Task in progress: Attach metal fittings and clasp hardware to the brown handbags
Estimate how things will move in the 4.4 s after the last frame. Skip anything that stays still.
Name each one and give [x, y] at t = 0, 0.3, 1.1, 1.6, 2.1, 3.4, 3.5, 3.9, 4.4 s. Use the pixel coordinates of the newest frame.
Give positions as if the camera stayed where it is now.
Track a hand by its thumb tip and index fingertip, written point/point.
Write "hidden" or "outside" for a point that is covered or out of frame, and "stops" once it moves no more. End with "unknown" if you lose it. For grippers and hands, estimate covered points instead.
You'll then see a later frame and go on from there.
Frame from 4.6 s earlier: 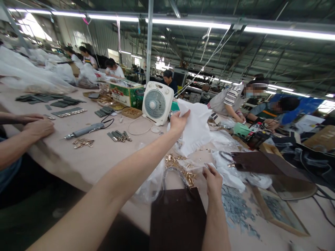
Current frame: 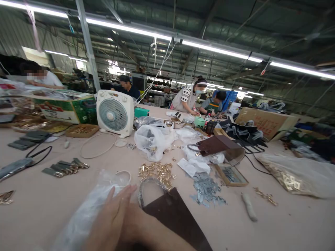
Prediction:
clear plastic bag of white wrappers: [92, 213] [89, 213] [82, 215] [95, 211] stops
white paper packet: [187, 167] [187, 167] [184, 162] [185, 157] [152, 173] [146, 178] [151, 174] [163, 174] [160, 156]
white paper packet: [202, 167] [202, 167] [202, 167] [202, 167] [178, 166] hidden hidden hidden hidden
left hand: [129, 195]/[137, 187] [130, 191]/[136, 188] [132, 193]/[131, 179] [162, 172]/[160, 168] [155, 168]/[152, 167] [149, 172]/[148, 170] [148, 170]/[147, 169] [161, 176]/[152, 164] [160, 164]/[149, 159]
right hand: [109, 231]/[102, 227] [134, 196]/[129, 196] [185, 166]/[187, 164] [184, 161]/[187, 158] [177, 171]/[182, 154] [152, 182]/[152, 174] [155, 174]/[154, 175] [171, 162]/[167, 159] [162, 168]/[164, 166]

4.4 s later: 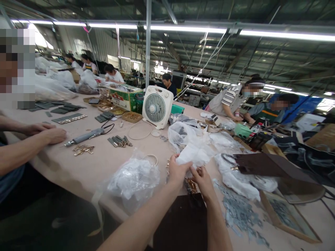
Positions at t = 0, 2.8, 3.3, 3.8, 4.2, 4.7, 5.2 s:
clear plastic bag of white wrappers: [134, 180] [134, 180] [134, 180] [134, 180] [131, 181] [149, 199] outside
white paper packet: [193, 155] [186, 153] [171, 167] [164, 199] [180, 202] hidden hidden
left hand: [192, 163]/[181, 155] [180, 158]/[176, 152] unknown
right hand: [193, 167]/[194, 166] [193, 170]/[196, 161] [167, 183]/[172, 178] [156, 194]/[157, 192] [190, 192]/[186, 189] [139, 245]/[150, 210] unknown

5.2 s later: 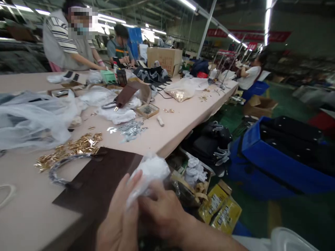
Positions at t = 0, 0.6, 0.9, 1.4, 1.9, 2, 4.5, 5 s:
clear plastic bag of white wrappers: [149, 176] [183, 192] [190, 192] [193, 164] [195, 175] [195, 176] hidden hidden
small gold clasp fitting: hidden hidden hidden hidden hidden hidden [94, 147] [104, 150]
left hand: [132, 204]/[138, 179] [170, 178]/[176, 180] [186, 181]/[187, 179] [149, 152]/[150, 151] stops
right hand: [137, 212]/[133, 196] [184, 211]/[188, 179] [193, 189]/[191, 181] [196, 157]/[195, 155] [199, 179]/[198, 176] [199, 178]/[199, 177] [103, 148]/[92, 148] [104, 150]/[105, 148]

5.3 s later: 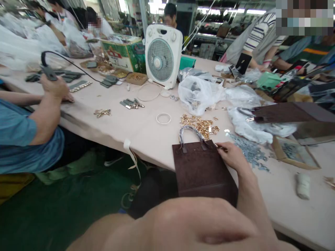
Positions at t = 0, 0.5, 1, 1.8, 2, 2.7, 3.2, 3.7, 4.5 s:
small gold clasp fitting: [217, 145] [214, 142] [220, 145] [204, 156] [205, 154] [193, 145] [187, 145] [185, 145] hidden
right hand: [218, 148]/[215, 145] [215, 142]/[214, 142] [224, 146]/[223, 143] [203, 157]/[201, 154] [205, 155]/[205, 153] [193, 148]/[194, 143] [187, 149]/[189, 144] [185, 149]/[185, 144] [185, 149]/[181, 143]

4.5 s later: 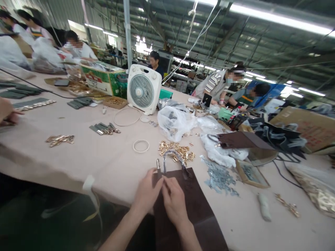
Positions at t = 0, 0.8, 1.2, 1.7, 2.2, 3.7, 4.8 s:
brown handbag: [186, 209] [180, 205] [170, 201] [171, 197] [172, 201] [178, 226] [182, 227]
small gold clasp fitting: hidden hidden hidden hidden [169, 144] [185, 179] [189, 190]
left hand: [161, 178]/[160, 171] [153, 186]/[156, 186] [153, 187]/[157, 184] [152, 188]/[156, 185] [152, 188]/[156, 185] [155, 179]/[156, 167] [188, 190]/[187, 189]
right hand: [164, 185]/[160, 177] [191, 154]/[190, 151] [167, 146]/[164, 141] [162, 146]/[160, 146] [170, 144]/[168, 142] [188, 178]/[187, 177] [185, 192]/[184, 187]

